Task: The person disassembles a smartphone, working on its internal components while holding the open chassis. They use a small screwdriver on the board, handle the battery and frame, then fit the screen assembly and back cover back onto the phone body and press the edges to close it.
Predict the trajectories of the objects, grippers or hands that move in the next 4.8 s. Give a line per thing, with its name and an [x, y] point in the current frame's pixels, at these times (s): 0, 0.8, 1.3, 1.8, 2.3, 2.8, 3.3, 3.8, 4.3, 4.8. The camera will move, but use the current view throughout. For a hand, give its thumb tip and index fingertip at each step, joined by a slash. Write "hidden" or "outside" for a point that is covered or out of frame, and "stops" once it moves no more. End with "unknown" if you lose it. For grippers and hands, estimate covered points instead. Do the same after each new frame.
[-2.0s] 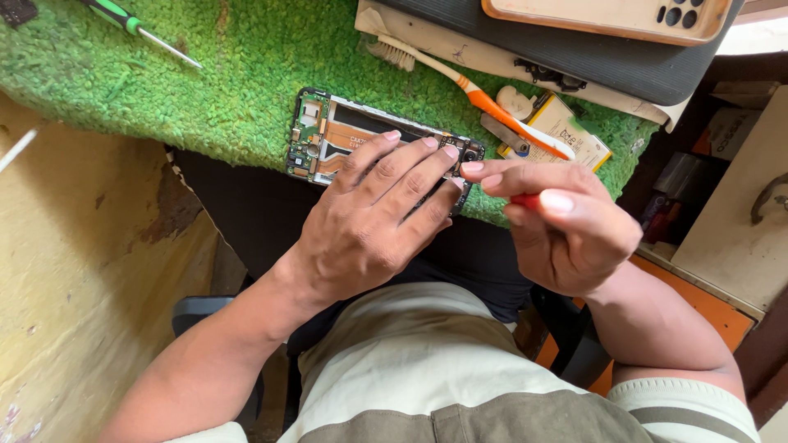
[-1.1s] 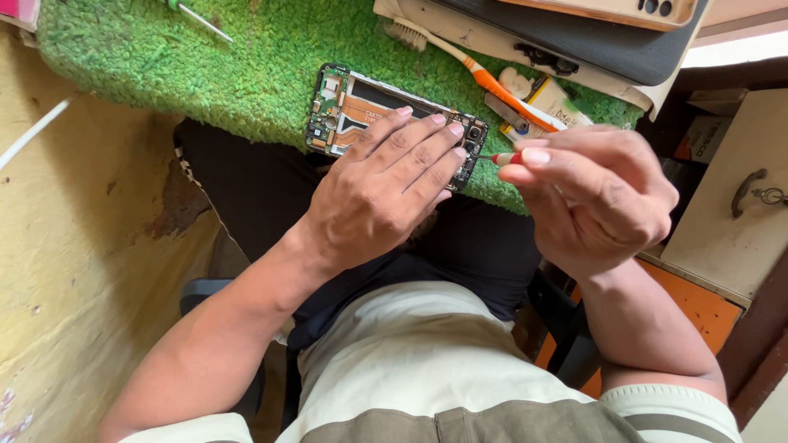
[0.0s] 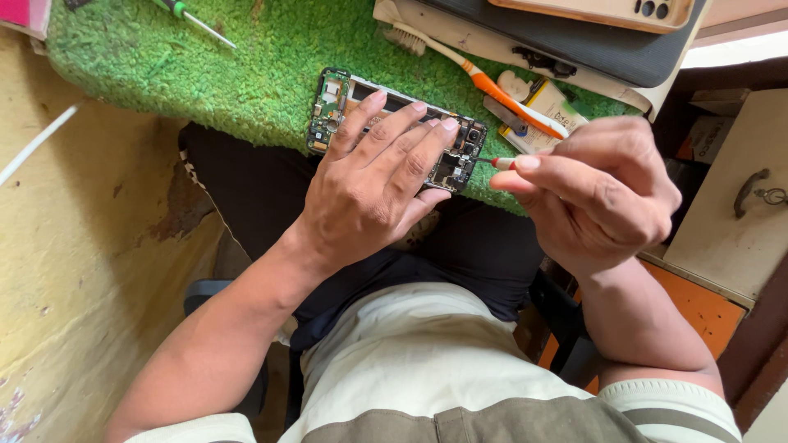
smartphone chassis: [395, 130] [394, 130] [393, 129] [390, 130] [364, 125] [391, 160] [418, 191] [425, 197] stops
copper-backed phone screen panel: hidden hidden hidden hidden [365, 125] [391, 160] [417, 193] [422, 201] stops
small red screwdriver: [512, 164] [513, 164] [532, 162] [537, 71] [546, 74] stops
orange and white toothbrush: [474, 73] [474, 73] [474, 73] [474, 73] [474, 73] [480, 90] [474, 100] stops
thin metal pry blade: [502, 113] [502, 113] [502, 113] [502, 113] [502, 113] [498, 121] [493, 128] [488, 135] hidden hidden
left hand: [443, 193]/[450, 121] [442, 190]/[448, 121] [439, 190]/[449, 125] [394, 160]/[416, 133] [340, 127]/[344, 133] [322, 129]/[415, 94] [375, 157]/[430, 107] [390, 167]/[443, 128] [392, 173]/[443, 131] [395, 174]/[447, 134]
right hand: [500, 169]/[522, 149] [500, 161]/[522, 144] [518, 157]/[565, 124] [535, 89]/[549, 81] [492, 115]/[506, 106] [496, 125]/[507, 102] [518, 121]/[519, 106] [501, 140]/[503, 127] [494, 149]/[489, 138] [510, 152]/[498, 145]

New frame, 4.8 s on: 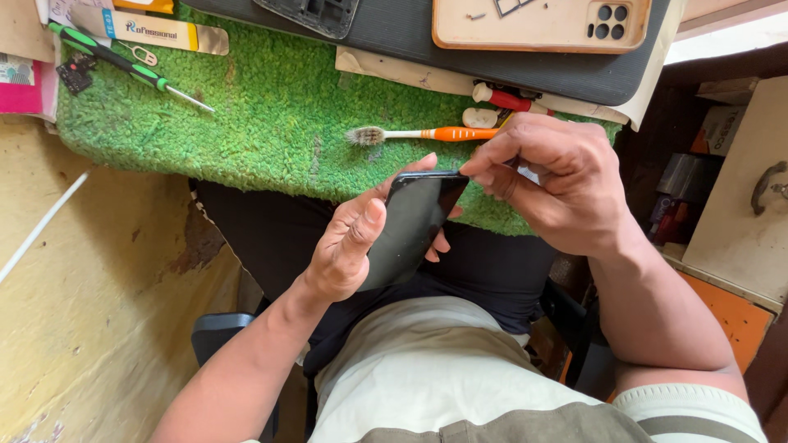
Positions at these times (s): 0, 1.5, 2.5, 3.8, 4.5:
smartphone chassis: [411, 229] [423, 247] [423, 262] [435, 242] [439, 325]
copper-backed phone screen panel: [409, 231] hidden hidden hidden [442, 325]
left hand: [372, 209]/[430, 159] [397, 280]/[450, 221] [406, 307]/[451, 239] [455, 272]/[468, 199] [445, 287]/[462, 236]
right hand: [494, 172]/[478, 168] [516, 212]/[510, 204] [502, 214]/[497, 219] [504, 238]/[489, 232] [483, 271]/[443, 250]

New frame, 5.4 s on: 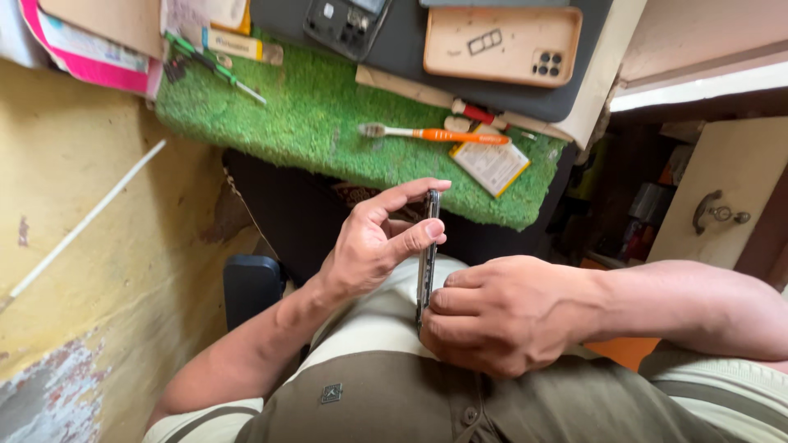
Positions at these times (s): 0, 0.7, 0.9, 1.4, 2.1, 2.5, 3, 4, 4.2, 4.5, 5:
smartphone chassis: [427, 261] [439, 230] [437, 228] [418, 180] [416, 183] [401, 191] [402, 223] [388, 178] [383, 151] [385, 137] [378, 122]
copper-backed phone screen panel: [431, 261] [442, 230] [439, 228] [418, 181] [416, 184] [401, 191] [402, 223] [388, 178] [383, 151] [385, 137] [378, 122]
thin metal pry blade: hidden hidden hidden hidden [471, 144] hidden hidden [434, 194] [438, 188] [443, 184] hidden
left hand: [434, 229]/[442, 187] [446, 216]/[452, 148] [442, 203]/[455, 148] [388, 134]/[439, 105] [383, 139]/[428, 107] [368, 123]/[404, 100] [354, 157]/[413, 152] [337, 89]/[371, 94] [330, 62]/[362, 63] [324, 43]/[358, 41] [295, 37]/[350, 37]
right hand: [465, 356]/[432, 327] [493, 159]/[466, 143] [482, 150]/[471, 142] [481, 131]/[477, 121] [489, 142]/[481, 131] [455, 149]/[451, 143] [449, 173]/[445, 171] [450, 196]/[448, 191] [451, 190]/[449, 185] [454, 187]/[453, 184] [460, 165]/[459, 158]

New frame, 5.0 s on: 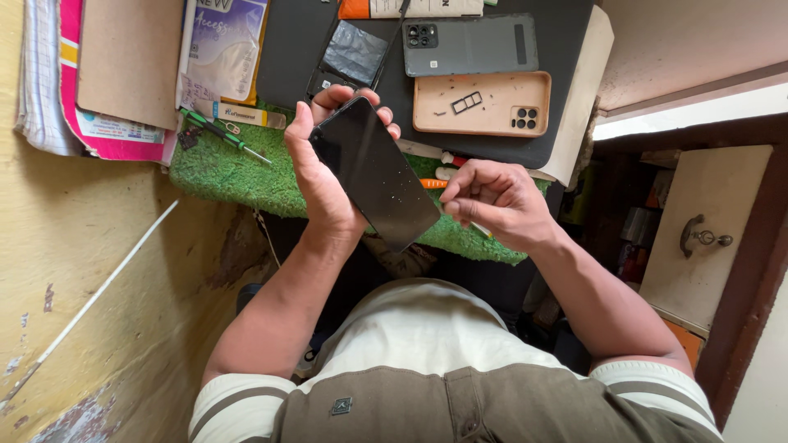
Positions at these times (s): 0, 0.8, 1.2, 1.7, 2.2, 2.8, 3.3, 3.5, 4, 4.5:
smartphone chassis: [374, 174] [412, 183] [405, 178] [391, 177] [362, 172] [400, 187] [385, 218] [392, 219] [373, 146] [380, 142]
copper-backed phone screen panel: [374, 174] [420, 183] [443, 178] [463, 170] [496, 162] [480, 177] [500, 195] [499, 189] [372, 122] [351, 100]
thin metal pry blade: hidden hidden hidden [443, 129] [474, 117] [457, 130] [486, 136] [481, 132] [426, 145] [447, 140]
left hand: [296, 106]/[346, 101] [423, 253]/[398, 139] [415, 226]/[389, 144] [408, 219]/[353, 121] [356, 213]/[310, 110] [426, 255]/[403, 140] [429, 265]/[396, 165] [435, 263]/[403, 156] [420, 163]/[374, 123] [405, 167]/[360, 160]
right hand: [453, 206]/[452, 200] [413, 233]/[423, 148] [436, 226]/[433, 147] [457, 217]/[452, 140] [507, 204]/[493, 120] [477, 233]/[467, 142] [487, 247]/[488, 150] [494, 241]/[485, 142] [445, 182]/[431, 155] [457, 172]/[447, 145]

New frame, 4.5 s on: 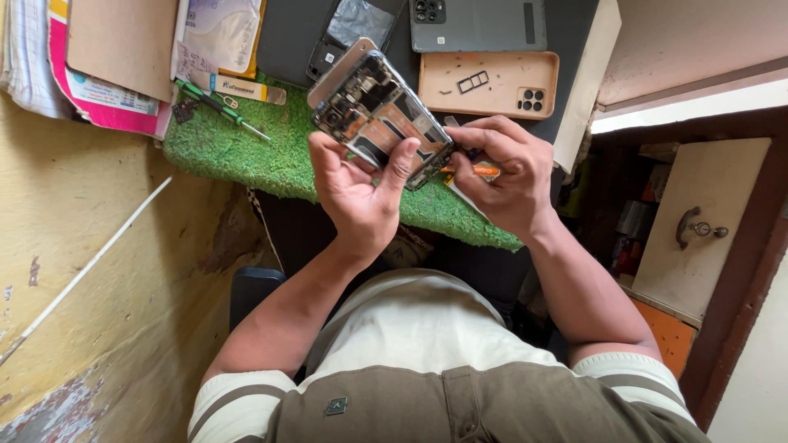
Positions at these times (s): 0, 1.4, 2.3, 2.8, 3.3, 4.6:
smartphone chassis: [383, 121] [405, 129] [383, 114] [363, 125] [355, 149] [371, 128]
copper-backed phone screen panel: [355, 76] [380, 102] [353, 64] [363, 78] [366, 115] [391, 80]
left hand: [408, 147]/[363, 139] [428, 154]/[387, 158] [406, 144]/[368, 130] [405, 156]/[351, 110] [411, 168]/[347, 113] [408, 159]/[393, 141]
right hand: [459, 155]/[450, 127] [448, 153]/[451, 138] [452, 152]/[447, 142] [437, 173]/[440, 159] [443, 187]/[434, 173] [448, 171]/[438, 165]

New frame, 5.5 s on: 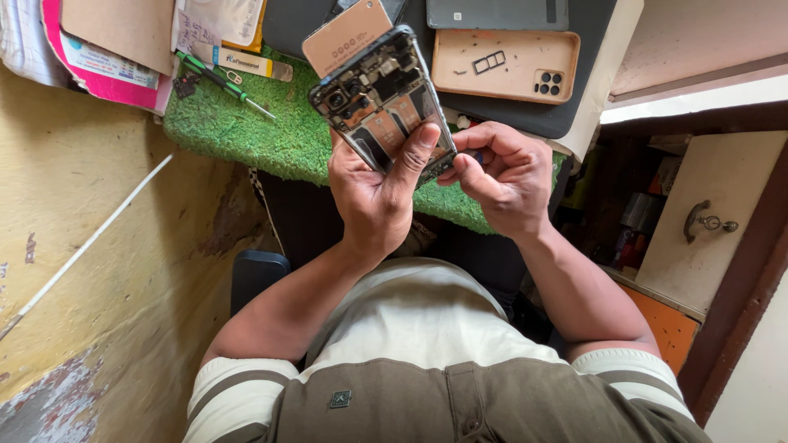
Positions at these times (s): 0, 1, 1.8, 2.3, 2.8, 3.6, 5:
smartphone chassis: [387, 111] [384, 103] [361, 214] [376, 243] [382, 250] [388, 257] [365, 153]
copper-backed phone screen panel: [355, 43] [415, 61] [511, 108] [503, 111] [495, 113] [504, 107] [537, 32]
left hand: [426, 134]/[403, 111] [432, 142]/[389, 91] [440, 217]/[377, 162] [452, 240]/[386, 193] [460, 243]/[388, 202] [457, 231]/[374, 210] [401, 201]/[361, 92]
right hand: [456, 157]/[450, 142] [453, 152]/[448, 149] [468, 165]/[469, 159] [493, 147]/[487, 138] [492, 145]/[483, 134] [499, 137]/[491, 134] [548, 48]/[563, 45]

